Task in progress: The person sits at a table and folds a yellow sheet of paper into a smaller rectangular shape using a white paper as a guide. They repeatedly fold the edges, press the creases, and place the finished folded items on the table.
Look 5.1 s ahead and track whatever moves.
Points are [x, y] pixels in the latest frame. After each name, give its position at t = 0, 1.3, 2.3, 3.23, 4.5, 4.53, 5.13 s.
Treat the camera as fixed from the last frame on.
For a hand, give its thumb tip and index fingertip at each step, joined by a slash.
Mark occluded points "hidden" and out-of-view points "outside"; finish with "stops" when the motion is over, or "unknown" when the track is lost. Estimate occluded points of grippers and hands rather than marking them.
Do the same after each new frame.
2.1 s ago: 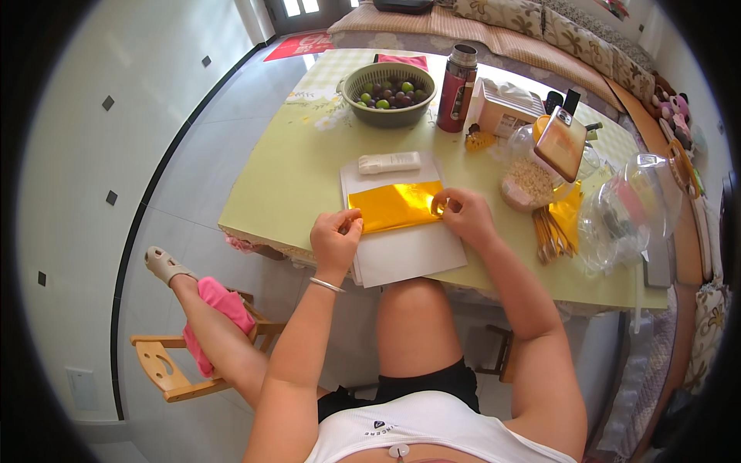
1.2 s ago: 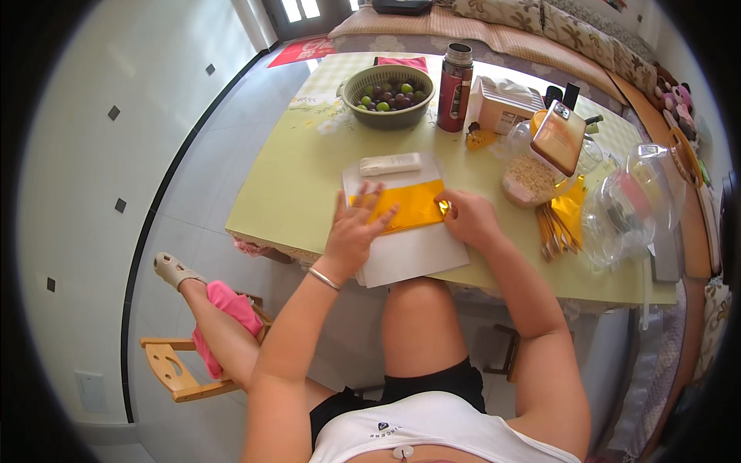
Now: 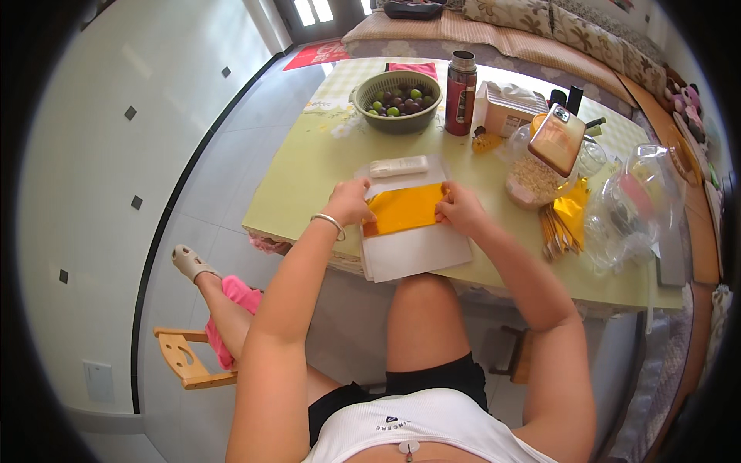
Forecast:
gold foil paper sheet with white back: [404, 208] [404, 219] [407, 217] [407, 223] [419, 226] [417, 226] [411, 237]
left hand: [370, 218]/[366, 193] [364, 217]/[360, 227] [381, 231]/[405, 219] [401, 268]/[378, 225] [410, 277]/[410, 254] [407, 274]/[405, 256] [388, 256]/[387, 251]
right hand: [436, 204]/[442, 181] [446, 203]/[448, 210] [412, 242]/[412, 212] [445, 229]/[437, 208] [437, 258]/[440, 258] [435, 259]/[438, 259] [434, 253]/[434, 247]

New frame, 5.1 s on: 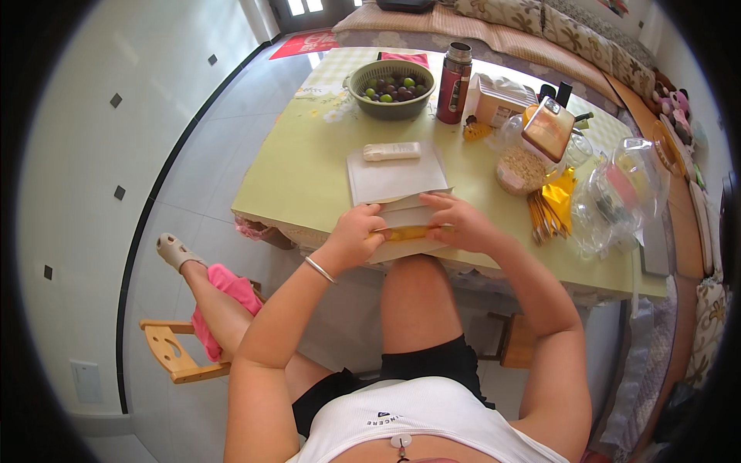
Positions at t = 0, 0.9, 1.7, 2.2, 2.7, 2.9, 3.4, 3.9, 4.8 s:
left hand: [383, 237]/[381, 233] [423, 255]/[413, 210] [421, 259]/[423, 215] [391, 257]/[391, 211] [410, 247]/[411, 235] [425, 235]/[418, 232] [417, 220]/[410, 225] [416, 217]/[408, 225] [370, 245]/[380, 231]
right hand: [430, 235]/[429, 229] [443, 204]/[453, 206] [406, 248]/[413, 205] [448, 242]/[449, 216] [442, 237]/[439, 226] [442, 227]/[440, 215] [432, 232]/[431, 204] [415, 256]/[423, 209] [435, 259]/[415, 240]

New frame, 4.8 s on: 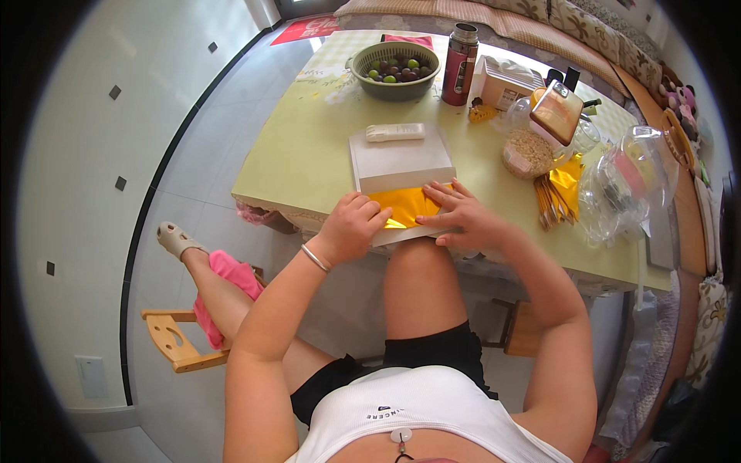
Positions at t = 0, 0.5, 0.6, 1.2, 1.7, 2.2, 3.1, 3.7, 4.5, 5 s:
gold foil paper sheet with white back: [405, 201] [403, 203] [401, 202] [400, 198] [398, 198] [396, 199] [406, 204] [413, 207] [413, 207] [412, 223]
left hand: [373, 228]/[384, 214] [378, 225]/[382, 219] [379, 223]/[383, 218] [382, 201]/[385, 171] [384, 198]/[382, 168] [384, 199]/[383, 169] [386, 196]/[388, 171] [404, 219]/[400, 193] [407, 267]/[416, 223] [378, 223]/[387, 207]
right hand: [440, 243]/[420, 223] [440, 239]/[420, 221] [437, 236]/[420, 218] [406, 209]/[416, 209] [408, 209]/[405, 197] [405, 213]/[400, 194] [422, 200]/[414, 168] [428, 210]/[421, 183] [420, 234]/[427, 181] [446, 227]/[437, 202]

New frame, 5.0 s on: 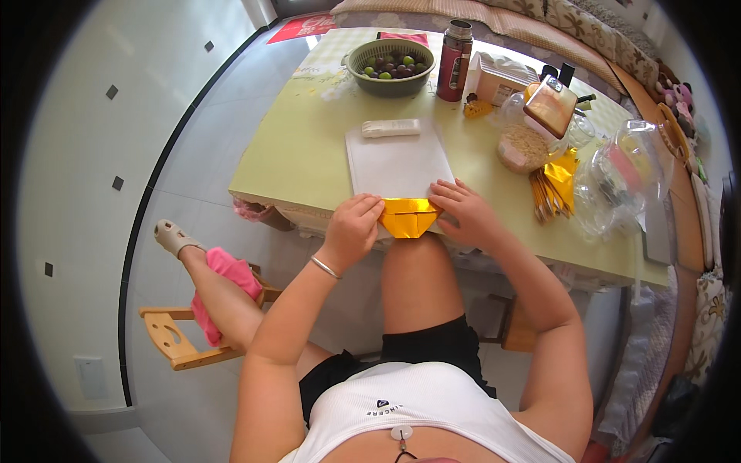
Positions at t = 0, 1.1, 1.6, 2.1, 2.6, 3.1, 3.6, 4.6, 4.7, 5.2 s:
gold foil paper sheet with white back: [408, 216] [330, 249] [399, 234] [574, 183] [561, 166] [561, 175] stops
left hand: [374, 217]/[382, 202] [300, 265]/[296, 251] [367, 263]/[370, 260] [410, 280]/[415, 276] [401, 287]/[407, 285] [382, 246]/[382, 231] [377, 226]/[377, 224] [358, 180]/[343, 166] [360, 181]/[345, 165] [359, 176]/[353, 165]
right hand: [441, 221]/[432, 196] [392, 240]/[387, 234] [443, 235]/[440, 227] [573, 197]/[585, 186] [561, 172]/[563, 162] [523, 190]/[528, 195] [453, 205]/[454, 195] [436, 165]/[443, 171] stops

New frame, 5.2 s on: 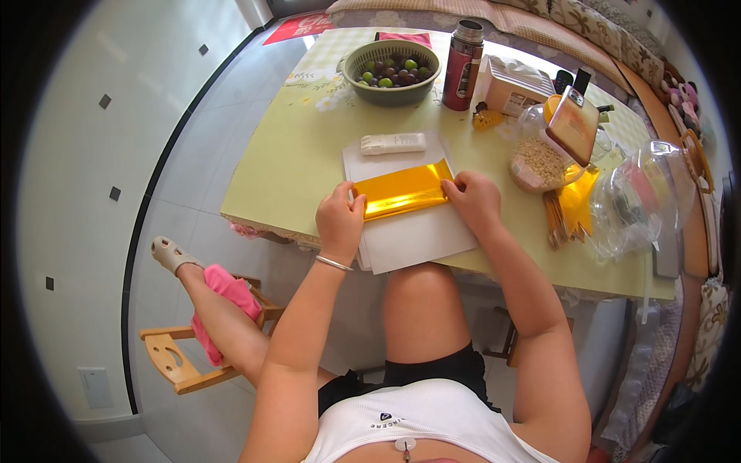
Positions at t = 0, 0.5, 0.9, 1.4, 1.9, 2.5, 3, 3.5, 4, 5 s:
gold foil paper sheet with white back: [402, 191] [406, 190] [405, 189] [405, 192] [404, 191] [405, 194] [411, 201] [414, 202] [414, 197] [406, 203]
left hand: [359, 197]/[351, 184] [371, 190]/[379, 173] [408, 248]/[410, 199] [364, 222]/[351, 186] [358, 202]/[352, 187] [357, 191]/[358, 196] [370, 209]/[357, 217] [374, 216]/[362, 216] [379, 217]/[410, 204] [395, 248]/[381, 215]
right hand: [444, 184]/[455, 191] [443, 184]/[455, 191] [444, 183]/[450, 160] [460, 201]/[465, 169] [446, 184]/[453, 162] [450, 172]/[448, 178] [454, 187]/[456, 195] [455, 186]/[458, 195] [413, 236]/[410, 198] [449, 204]/[441, 183]

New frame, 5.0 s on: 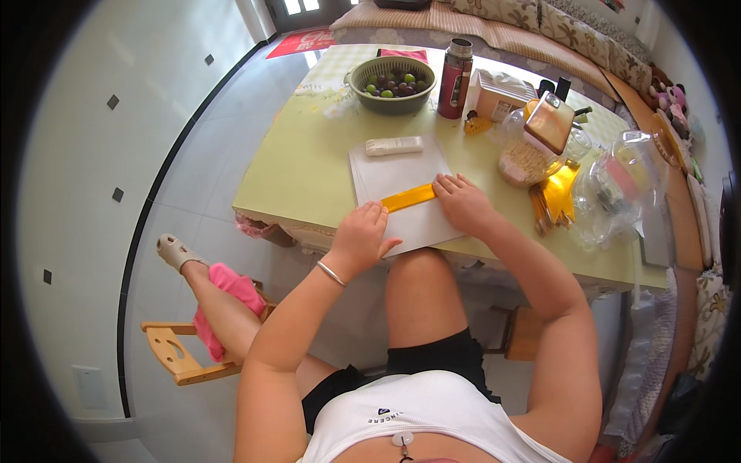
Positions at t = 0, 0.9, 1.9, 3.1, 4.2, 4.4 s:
gold foil paper sheet with white back: [406, 198] [426, 189] [407, 222] [407, 205] [406, 197] [406, 198]
left hand: [397, 238]/[384, 208] [412, 188]/[410, 191] [396, 201]/[401, 206] [378, 223]/[374, 216] [423, 247]/[410, 200] [421, 247]/[408, 199]
right hand: [444, 200]/[437, 182] [444, 181]/[440, 173] [447, 222]/[428, 184] [434, 198]/[432, 193] [441, 184]/[450, 189] [442, 183]/[450, 190]

